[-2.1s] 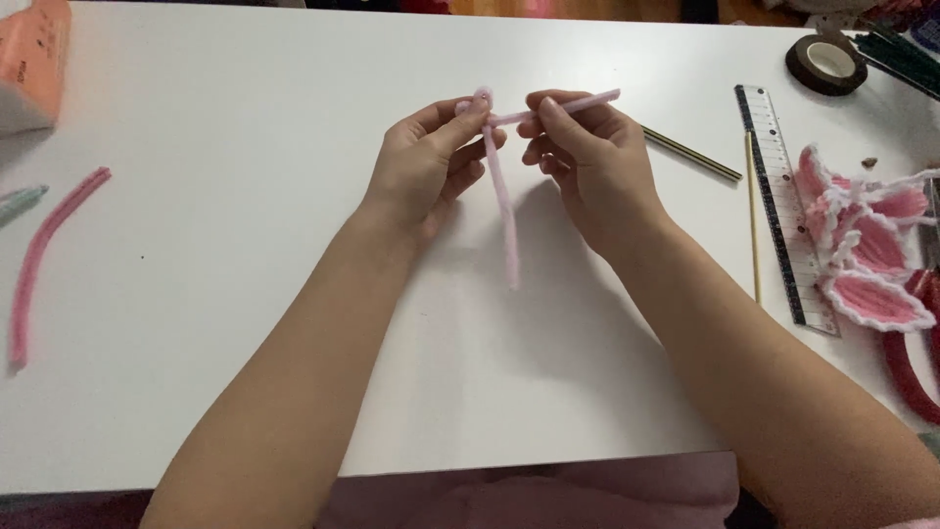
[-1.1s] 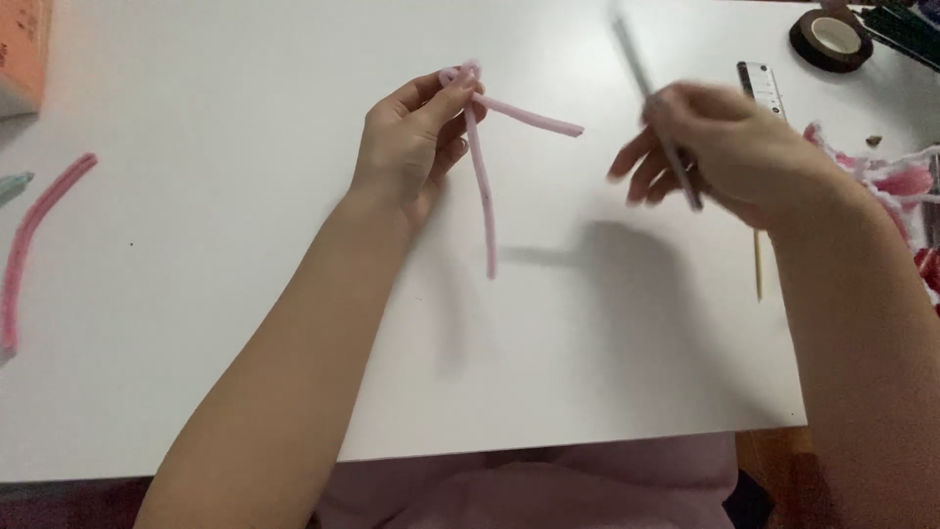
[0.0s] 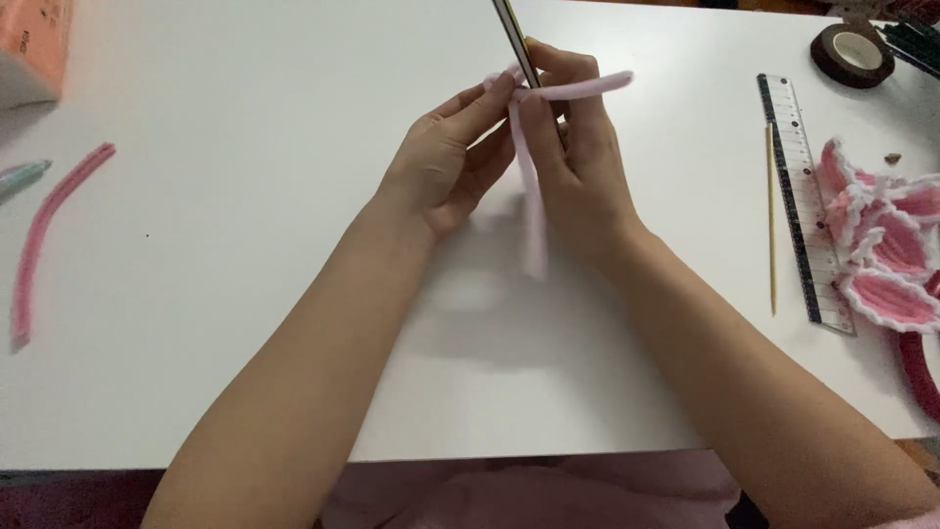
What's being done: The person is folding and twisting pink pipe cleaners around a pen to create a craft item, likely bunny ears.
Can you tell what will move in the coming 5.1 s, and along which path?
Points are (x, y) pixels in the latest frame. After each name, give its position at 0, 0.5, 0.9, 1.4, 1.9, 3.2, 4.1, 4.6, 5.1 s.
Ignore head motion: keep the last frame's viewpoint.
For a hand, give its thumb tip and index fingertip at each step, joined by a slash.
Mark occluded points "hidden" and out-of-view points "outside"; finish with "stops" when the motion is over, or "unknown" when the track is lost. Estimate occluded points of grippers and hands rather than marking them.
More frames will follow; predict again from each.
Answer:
black and yellow striped pen: (526, 62) (518, 80) (519, 89) (522, 86) (523, 94) (523, 97) (526, 94) (528, 103) (530, 103)
left hand: (515, 77)/(514, 78) (501, 75)/(513, 85) (517, 85)/(542, 94) (515, 89)/(539, 93) (521, 89)/(515, 110) (509, 93)/(528, 88) (512, 89)/(533, 94) (509, 91)/(526, 109) (507, 93)/(518, 109)
right hand: (532, 96)/(528, 52) (536, 84)/(519, 84) (531, 105)/(528, 88) (535, 99)/(529, 89) (534, 101)/(537, 108) (532, 104)/(525, 102) (526, 99)/(530, 94) (540, 96)/(535, 110) (545, 93)/(538, 107)

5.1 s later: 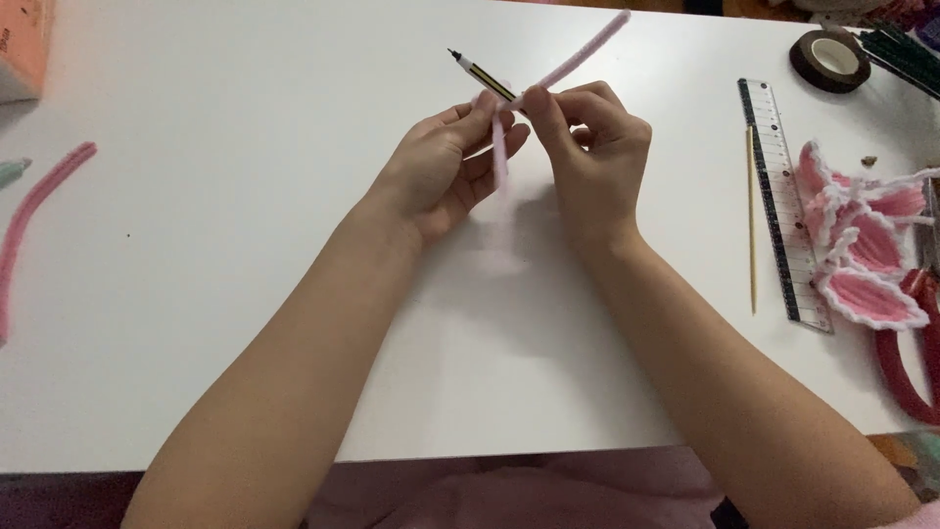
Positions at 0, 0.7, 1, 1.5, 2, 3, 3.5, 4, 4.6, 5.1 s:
light pink pipe cleaner: (499, 115) (510, 112) (511, 124) (521, 139) (510, 140) (491, 106) (499, 101) (496, 103) (494, 96) (496, 94)
black and yellow striped pen: (515, 103) (533, 110) (534, 128) (546, 157) (540, 153) (656, 58) (588, 54) (579, 53) (564, 54) (568, 51)
left hand: (494, 94)/(506, 110) (500, 79)/(501, 112) (506, 108)/(514, 124) (523, 121)/(521, 141) (469, 45)/(522, 134) (481, 96)/(479, 103) (492, 106)/(503, 91) (509, 96)/(511, 95) (506, 81)/(510, 100) (505, 71)/(500, 98)
right hand: (532, 94)/(524, 108) (550, 78)/(537, 122) (542, 94)/(522, 133) (533, 138)/(540, 163) (533, 149)/(548, 166) (588, 78)/(590, 72) (519, 83)/(542, 87) (522, 89)/(524, 94) (518, 83)/(520, 97) (520, 89)/(526, 106)

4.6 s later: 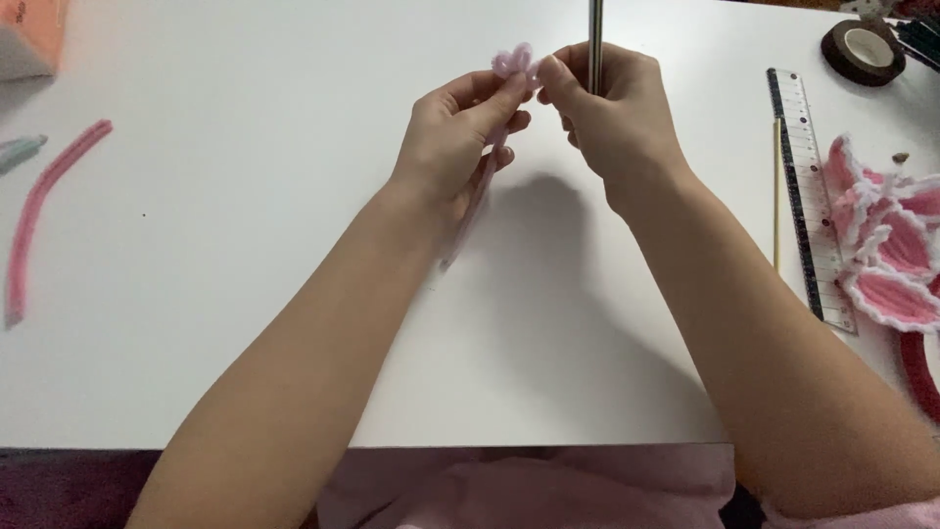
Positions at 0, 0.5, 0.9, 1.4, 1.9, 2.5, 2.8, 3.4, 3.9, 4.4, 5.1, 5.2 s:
light pink pipe cleaner: (519, 81) (520, 78) (517, 80) (519, 78) (522, 79) (521, 81) (523, 86) (522, 91) (532, 91) (532, 94) (528, 93) (525, 93)
black and yellow striped pen: (595, 37) (599, 33) (588, 34) (597, 33) (599, 33) (709, 111) (703, 120) (716, 133) stops
left hand: (532, 64)/(535, 85) (533, 54)/(525, 83) (527, 60)/(529, 87) (534, 61)/(534, 86) (538, 65)/(536, 92) (527, 66)/(527, 76) (527, 75)/(542, 84) (539, 73)/(542, 107) (543, 91)/(548, 93) (538, 94)/(552, 92) (532, 91)/(544, 90) (530, 96)/(541, 90)
right hand: (543, 68)/(545, 83) (545, 74)/(550, 91) (535, 80)/(541, 98) (529, 76)/(546, 95) (528, 82)/(549, 101) (710, 113)/(702, 104) (678, 100)/(677, 71) (537, 82)/(536, 113) (555, 79)/(553, 108) (578, 105)/(566, 81) (541, 88)/(553, 80) (553, 89)/(572, 90)

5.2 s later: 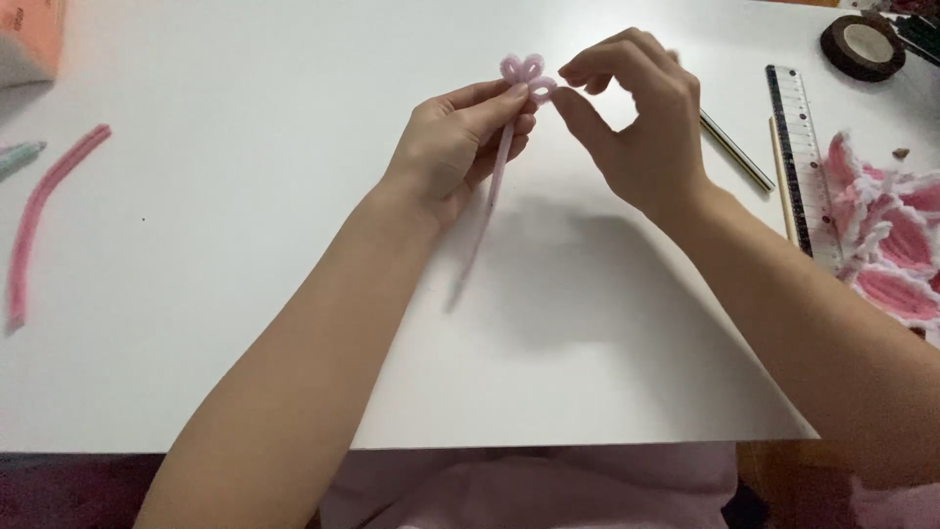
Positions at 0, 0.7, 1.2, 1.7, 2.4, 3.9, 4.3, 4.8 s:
left hand: (528, 94)/(540, 88) (537, 96)/(552, 103) (535, 98)/(546, 94) (530, 98)/(544, 100) (538, 89)/(546, 95) (548, 65)/(557, 95) (542, 63)/(546, 98) (537, 64)/(544, 87)
right hand: (552, 87)/(571, 87) (549, 91)/(548, 98) (558, 103)/(549, 88) (541, 101)/(545, 93) (542, 79)/(551, 101) (551, 78)/(559, 76) (547, 67)/(552, 85) (572, 56)/(564, 79)

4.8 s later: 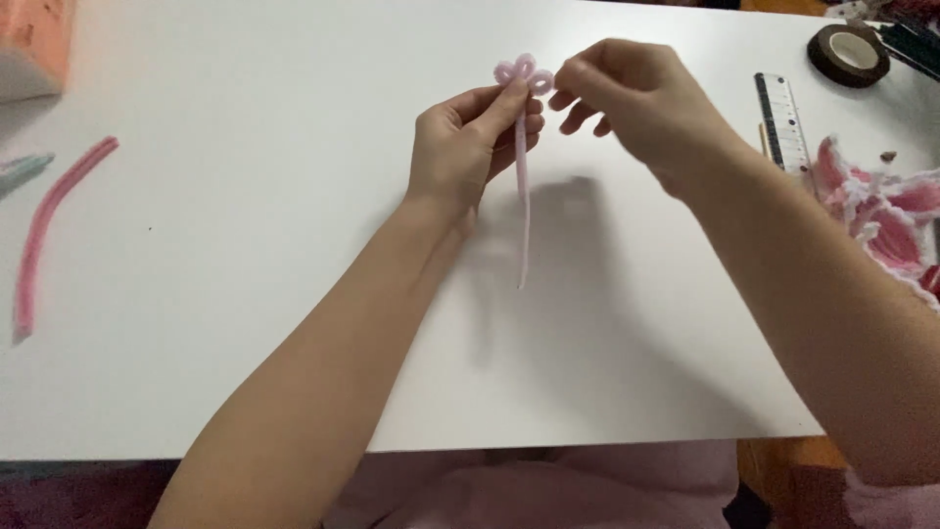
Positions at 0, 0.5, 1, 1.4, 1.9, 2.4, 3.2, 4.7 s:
light pink pipe cleaner: (521, 93) (522, 95) (525, 103) (525, 85) (555, 72) (561, 71) (562, 78) (578, 86)
left hand: (531, 76)/(538, 97) (540, 71)/(541, 115) (540, 83)/(546, 111) (531, 50)/(539, 68) (566, 61)/(545, 91) (569, 61)/(572, 81) (567, 50)/(562, 87) (572, 60)/(573, 94)
right hand: (564, 68)/(557, 89) (544, 85)/(546, 98) (549, 91)/(551, 111) (526, 117)/(533, 124) (574, 105)/(572, 94) (546, 111)/(555, 125) (566, 85)/(584, 105) (560, 94)/(568, 102)

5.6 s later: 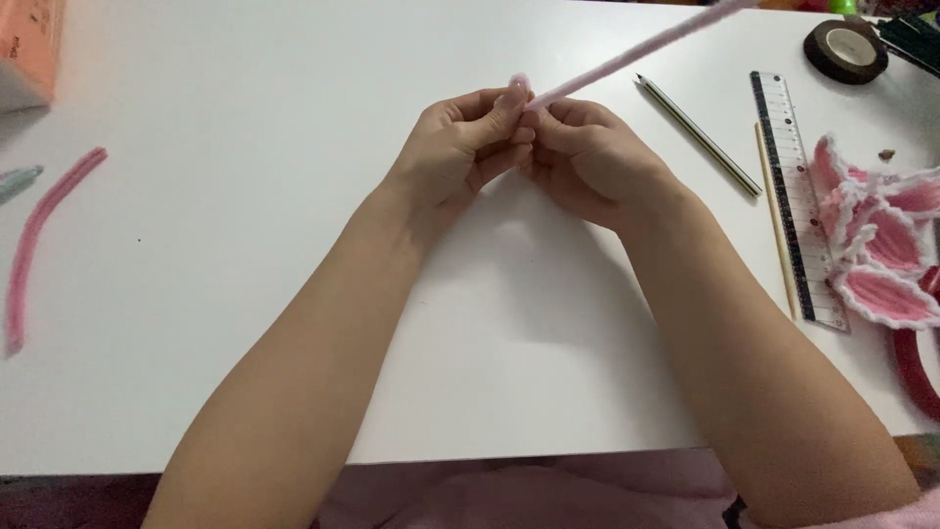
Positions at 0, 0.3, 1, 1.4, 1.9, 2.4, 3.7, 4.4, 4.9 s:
light pink pipe cleaner: (538, 103) (530, 81) (544, 110) (537, 118) (549, 114) (551, 109) (524, 107) (522, 100) (530, 105)
left hand: (525, 85)/(535, 114) (514, 59)/(516, 94) (542, 110)/(526, 119) (531, 117)/(508, 102) (547, 120)/(551, 116) (553, 130)/(552, 128) (530, 118)/(540, 107) (525, 115)/(528, 107) (531, 122)/(537, 115)
right hand: (525, 115)/(518, 127) (535, 104)/(544, 82) (566, 92)/(563, 108) (551, 96)/(552, 108) (558, 90)/(549, 124) (547, 104)/(559, 116) (523, 124)/(525, 117) (522, 127)/(527, 130) (541, 131)/(542, 130)

